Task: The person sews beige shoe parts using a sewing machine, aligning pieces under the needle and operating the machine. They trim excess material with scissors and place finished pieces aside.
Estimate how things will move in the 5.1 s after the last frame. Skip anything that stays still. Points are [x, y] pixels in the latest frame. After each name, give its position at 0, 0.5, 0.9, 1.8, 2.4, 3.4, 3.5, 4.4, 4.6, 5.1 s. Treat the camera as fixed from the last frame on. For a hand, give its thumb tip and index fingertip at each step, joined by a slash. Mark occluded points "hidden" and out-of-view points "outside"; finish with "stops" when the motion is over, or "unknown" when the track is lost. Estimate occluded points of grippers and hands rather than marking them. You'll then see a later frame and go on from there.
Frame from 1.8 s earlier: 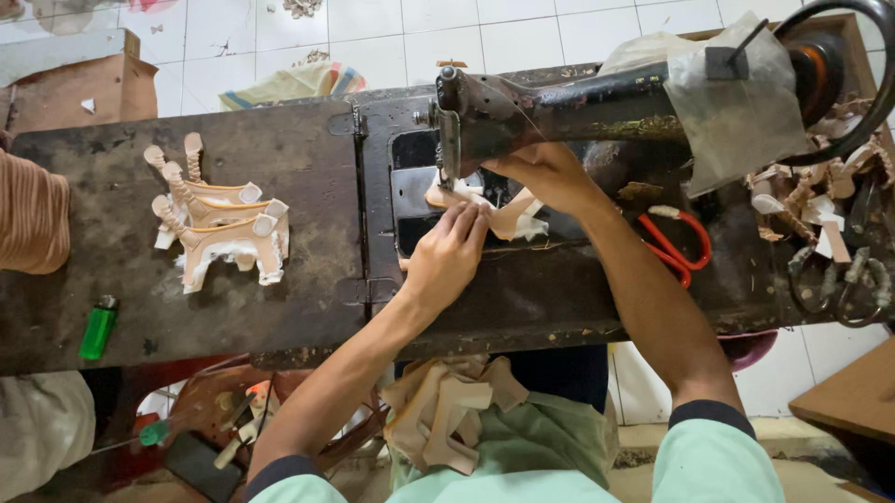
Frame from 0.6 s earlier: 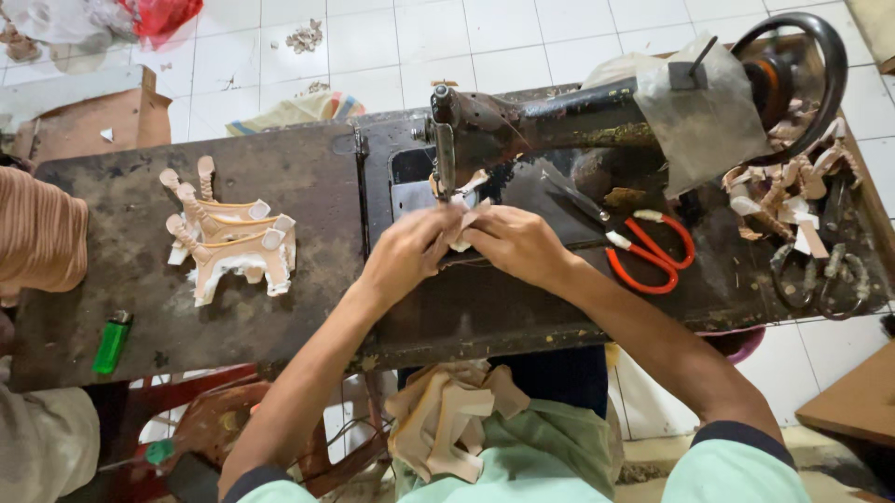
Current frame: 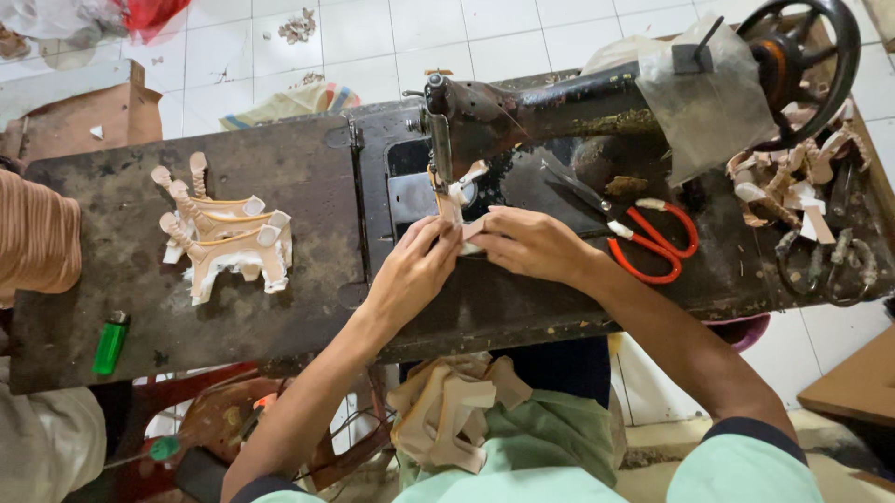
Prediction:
beige shoe upper piece: [456, 210] [453, 214] [461, 212] [458, 195] [460, 185] [451, 193] [458, 184] [442, 193] [431, 189] [394, 209]
left hand: [452, 254]/[457, 228] [443, 250]/[461, 221] [439, 239]/[455, 214] [435, 212]/[435, 203] [455, 219]/[438, 198] [439, 218]/[425, 179] [436, 217]/[426, 176] [431, 203]/[430, 170] [422, 200]/[426, 182] [449, 240]/[433, 220]
right hand: [492, 257]/[476, 241] [488, 244]/[478, 232] [489, 240]/[478, 224] [472, 247]/[462, 232] [473, 249]/[466, 236] [479, 167]/[489, 173] [480, 157]/[478, 157] [476, 161]/[465, 164] [478, 163]/[463, 154] [477, 163]/[464, 142]

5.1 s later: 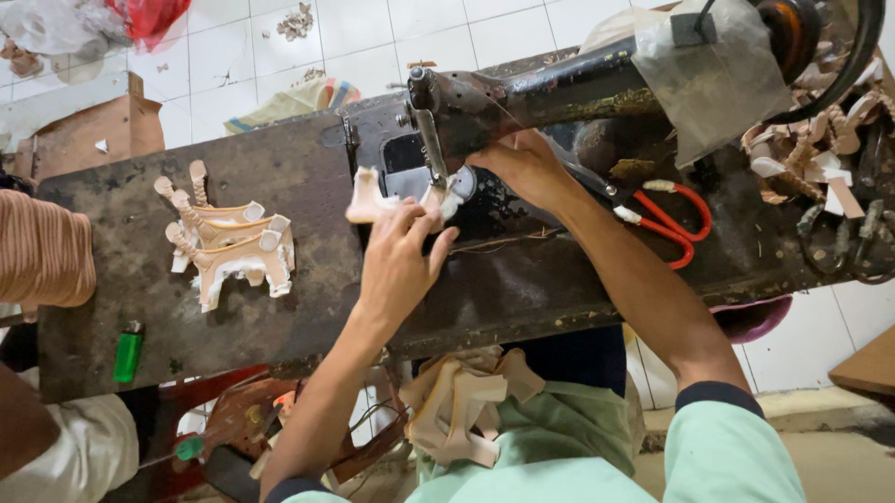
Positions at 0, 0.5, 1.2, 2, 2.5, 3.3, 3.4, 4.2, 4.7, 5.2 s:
beige shoe upper piece: [396, 207] [408, 215] [407, 214] [409, 214] [404, 207] [387, 154] [387, 150] [393, 153] [401, 201] [395, 196]
left hand: [453, 234]/[436, 215] [457, 229]/[446, 214] [455, 225]/[442, 215] [457, 220]/[443, 210] [451, 209]/[423, 190] [432, 193]/[414, 173] [432, 193]/[418, 170] [374, 152]/[356, 137] [374, 220]/[324, 192] [364, 221]/[350, 206]
right hand: [478, 153]/[463, 133] [469, 213]/[457, 191] [464, 135]/[465, 72] [484, 185]/[483, 181] [484, 189]/[477, 165] [818, 26]/[826, 20] [808, 25]/[821, 26] [485, 153]/[481, 139] [483, 171]/[481, 145] [472, 258]/[477, 222]

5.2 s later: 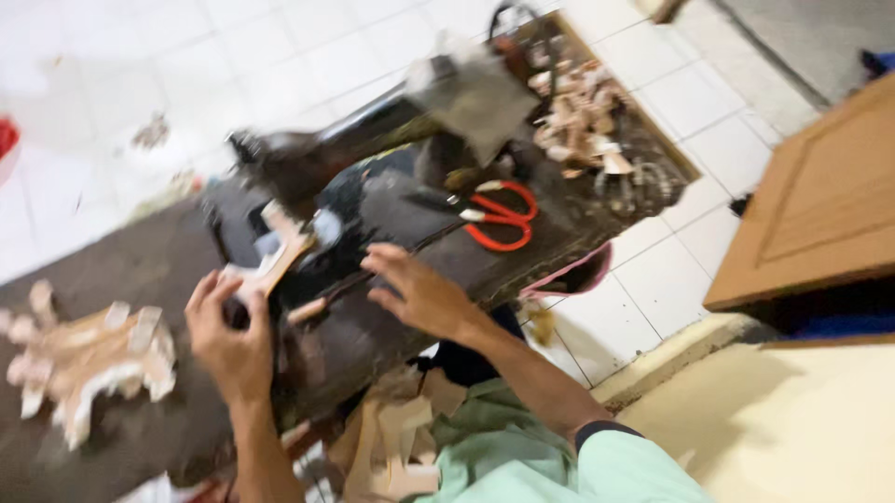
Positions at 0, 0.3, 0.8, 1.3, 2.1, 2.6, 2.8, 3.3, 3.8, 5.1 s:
braided beige strap: hidden hidden hidden hidden hidden [624, 93] [542, 202] [389, 245] [394, 254] [408, 293]
left hand: [253, 293]/[233, 283] [253, 291]/[234, 286] [254, 293]/[239, 290] [257, 291]/[243, 291] [265, 290]/[254, 287] [262, 283]/[252, 282] [362, 282]/[352, 271] [397, 264]/[386, 228] [401, 276]/[398, 239] [409, 314]/[397, 279]
right hand: [369, 297]/[364, 262] [511, 209]/[508, 188] [552, 138]/[565, 114] [582, 95]/[585, 89] [564, 124]/[572, 112] [634, 65]/[635, 57] [557, 175]/[556, 147] [412, 246]/[401, 234] [406, 256]/[409, 246] [464, 165]/[471, 166]

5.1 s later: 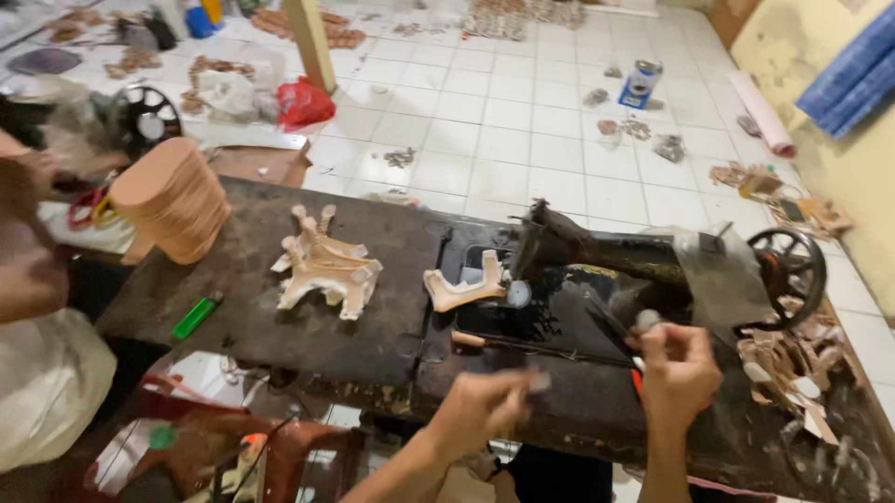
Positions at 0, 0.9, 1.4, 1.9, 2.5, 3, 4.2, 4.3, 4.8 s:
braided beige strap: [531, 383] [494, 322] [486, 319] [480, 301] [517, 293] [534, 286] [493, 309] [493, 310] [530, 318]
red-handled scissors: [628, 355] [628, 355] [628, 355] [627, 373] [566, 419] [579, 419] [613, 363] [619, 363] [629, 364]
small white fastener tab: [647, 320] [540, 354] [533, 373] [533, 373] [533, 373] [533, 373] [533, 373] [533, 373] hidden
left hand: [520, 401]/[530, 365] [494, 331]/[495, 314] [486, 328]/[487, 311] [485, 310]/[481, 290] [518, 300]/[518, 277] [539, 297]/[535, 271] [495, 325]/[501, 312] [493, 325]/[498, 312] [521, 343]/[528, 328]
right hand: [645, 319]/[649, 324] [542, 357]/[539, 352] [619, 369]/[629, 356] [634, 395]/[648, 364] [556, 441]/[541, 423] [553, 425]/[554, 414] [614, 379]/[637, 349] [618, 375]/[641, 349] [563, 381]/[576, 354]

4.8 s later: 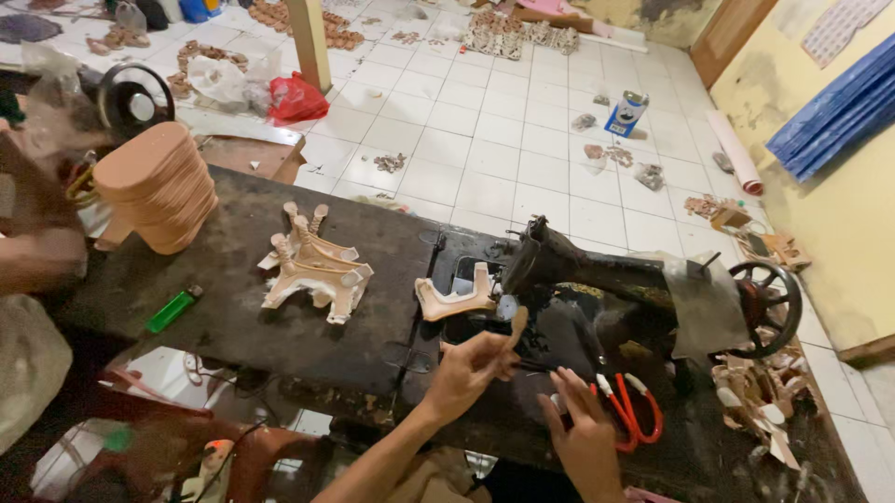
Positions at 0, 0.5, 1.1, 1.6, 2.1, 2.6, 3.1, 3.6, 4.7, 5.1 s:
beige shoe upper piece: [456, 300] [456, 300] [456, 300] [456, 300] [456, 300] [456, 300] [456, 300] [456, 300] [471, 294] [473, 293]
braided beige strap: [515, 333] [541, 363] [505, 330] [529, 380] [582, 384] [554, 385] [502, 368] [506, 371] [528, 347] [501, 326]
small white fastener tab: hidden hidden [559, 391] [566, 396] [573, 400] [582, 388] stops
left hand: [505, 357]/[513, 342] [512, 375]/[516, 365] [483, 352]/[488, 349] [511, 391]/[514, 367] [521, 423]/[516, 404] [505, 391]/[501, 388] [492, 366]/[498, 354] [495, 366]/[495, 359] [471, 333]/[481, 313] [472, 335]/[474, 322]
right hand: [543, 397]/[557, 371] [522, 370]/[525, 366] [544, 416]/[550, 396] [531, 395]/[542, 383] [583, 395]/[565, 391] [551, 396]/[553, 386] [506, 377]/[507, 369] [509, 383]/[509, 378] [540, 367]/[538, 356] [519, 327]/[517, 326]

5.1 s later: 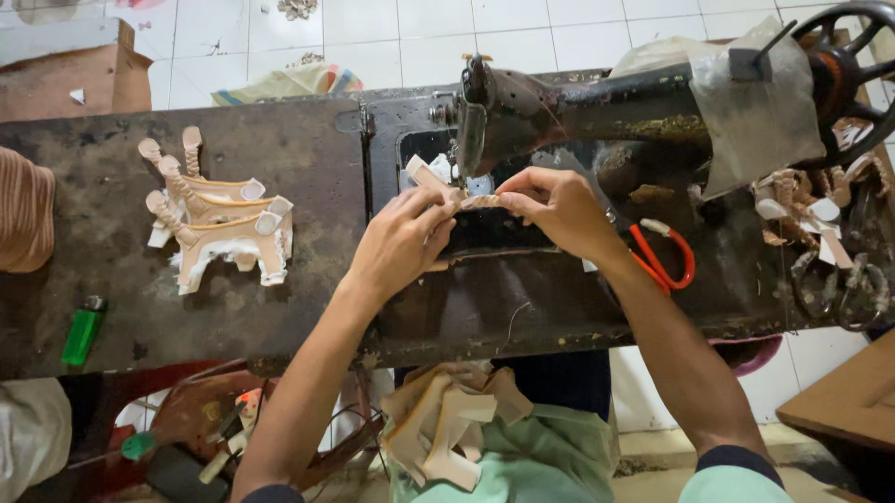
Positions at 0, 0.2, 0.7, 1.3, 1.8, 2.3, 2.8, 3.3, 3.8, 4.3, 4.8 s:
black sewing machine handwheel: [842, 84] [842, 84] [842, 84] [842, 84] [842, 84] [817, 68] [828, 78] [831, 86] stops
left hand: [451, 226]/[449, 211] [452, 229]/[448, 214] [451, 231]/[445, 220] [451, 229]/[445, 218] [442, 227]/[452, 200] [448, 219]/[455, 195] [445, 220]/[456, 194] [442, 221]/[452, 195] [444, 230]/[455, 195] [440, 231]/[447, 195] [436, 227]/[448, 192]
right hand: [504, 197]/[502, 194] [494, 196]/[496, 191] [485, 197]/[491, 193] [482, 197]/[486, 190] [494, 214]/[502, 181] outside [865, 84]/[881, 72] [640, 183]/[644, 180] [504, 182]/[506, 173] [496, 177]/[503, 180] [487, 187]/[486, 176]

